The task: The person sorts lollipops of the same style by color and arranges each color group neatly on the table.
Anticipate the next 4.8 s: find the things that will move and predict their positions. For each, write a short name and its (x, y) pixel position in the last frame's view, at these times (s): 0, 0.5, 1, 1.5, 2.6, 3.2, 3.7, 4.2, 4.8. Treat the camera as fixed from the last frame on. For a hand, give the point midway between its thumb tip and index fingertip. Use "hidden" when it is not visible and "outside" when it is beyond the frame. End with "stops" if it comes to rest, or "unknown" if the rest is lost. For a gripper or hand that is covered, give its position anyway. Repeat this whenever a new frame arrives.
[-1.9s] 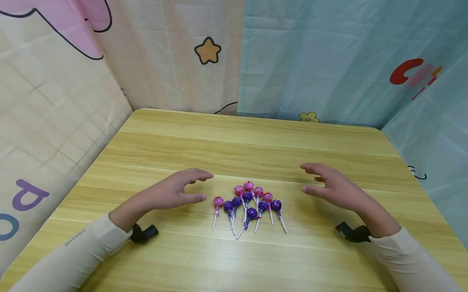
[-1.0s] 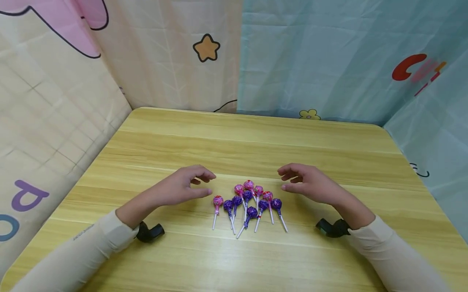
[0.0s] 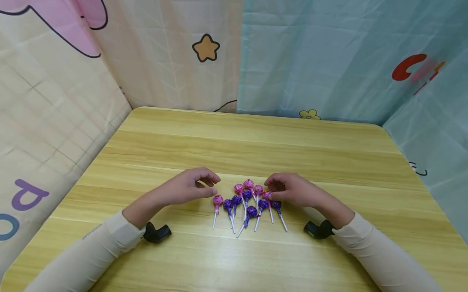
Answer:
pink lollipop: (217, 206) (217, 206) (217, 206) (217, 206) (218, 207) (218, 206) (221, 192) (222, 171) (217, 148)
left hand: (216, 188) (218, 189) (217, 191) (220, 197) (218, 202) (219, 201) (221, 186) (222, 165) (217, 143)

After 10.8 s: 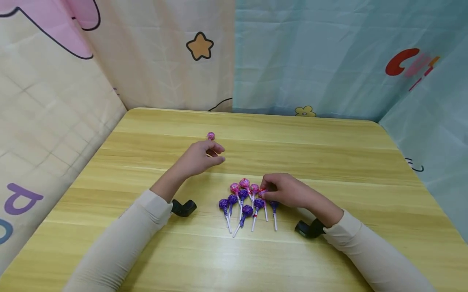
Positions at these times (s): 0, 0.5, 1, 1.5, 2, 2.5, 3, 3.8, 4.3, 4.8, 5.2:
pink lollipop: (264, 200) (264, 200) (264, 200) (264, 201) (265, 200) (265, 189) (259, 178) (250, 159) (244, 149) (236, 141) (228, 139)

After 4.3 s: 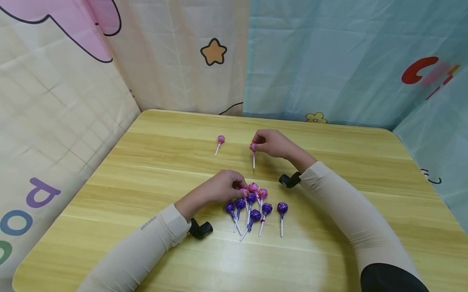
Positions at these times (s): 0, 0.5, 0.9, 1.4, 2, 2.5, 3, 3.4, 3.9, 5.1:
pink lollipop: (254, 152) (245, 145) (238, 143) (231, 142) (229, 144) stops
right hand: (250, 147) (242, 139) (236, 136) (229, 136) (228, 138) (226, 139) (227, 139) (227, 139) (228, 137) (236, 149)

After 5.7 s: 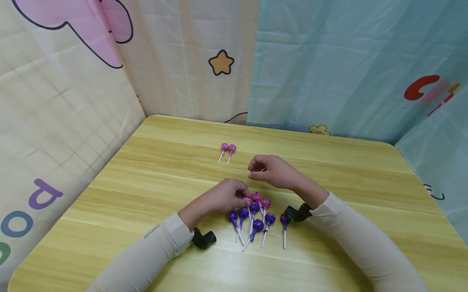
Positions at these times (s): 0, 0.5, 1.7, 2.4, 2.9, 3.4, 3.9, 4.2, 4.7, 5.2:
right hand: (247, 175) (258, 191) (262, 202) stops

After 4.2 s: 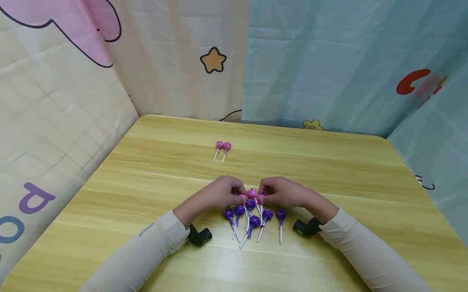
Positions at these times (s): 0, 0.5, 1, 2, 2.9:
pink lollipop: (244, 200) (244, 200) (244, 200) (239, 186) (235, 155)
left hand: (243, 203) (242, 202) (243, 202) (238, 185) (234, 151)

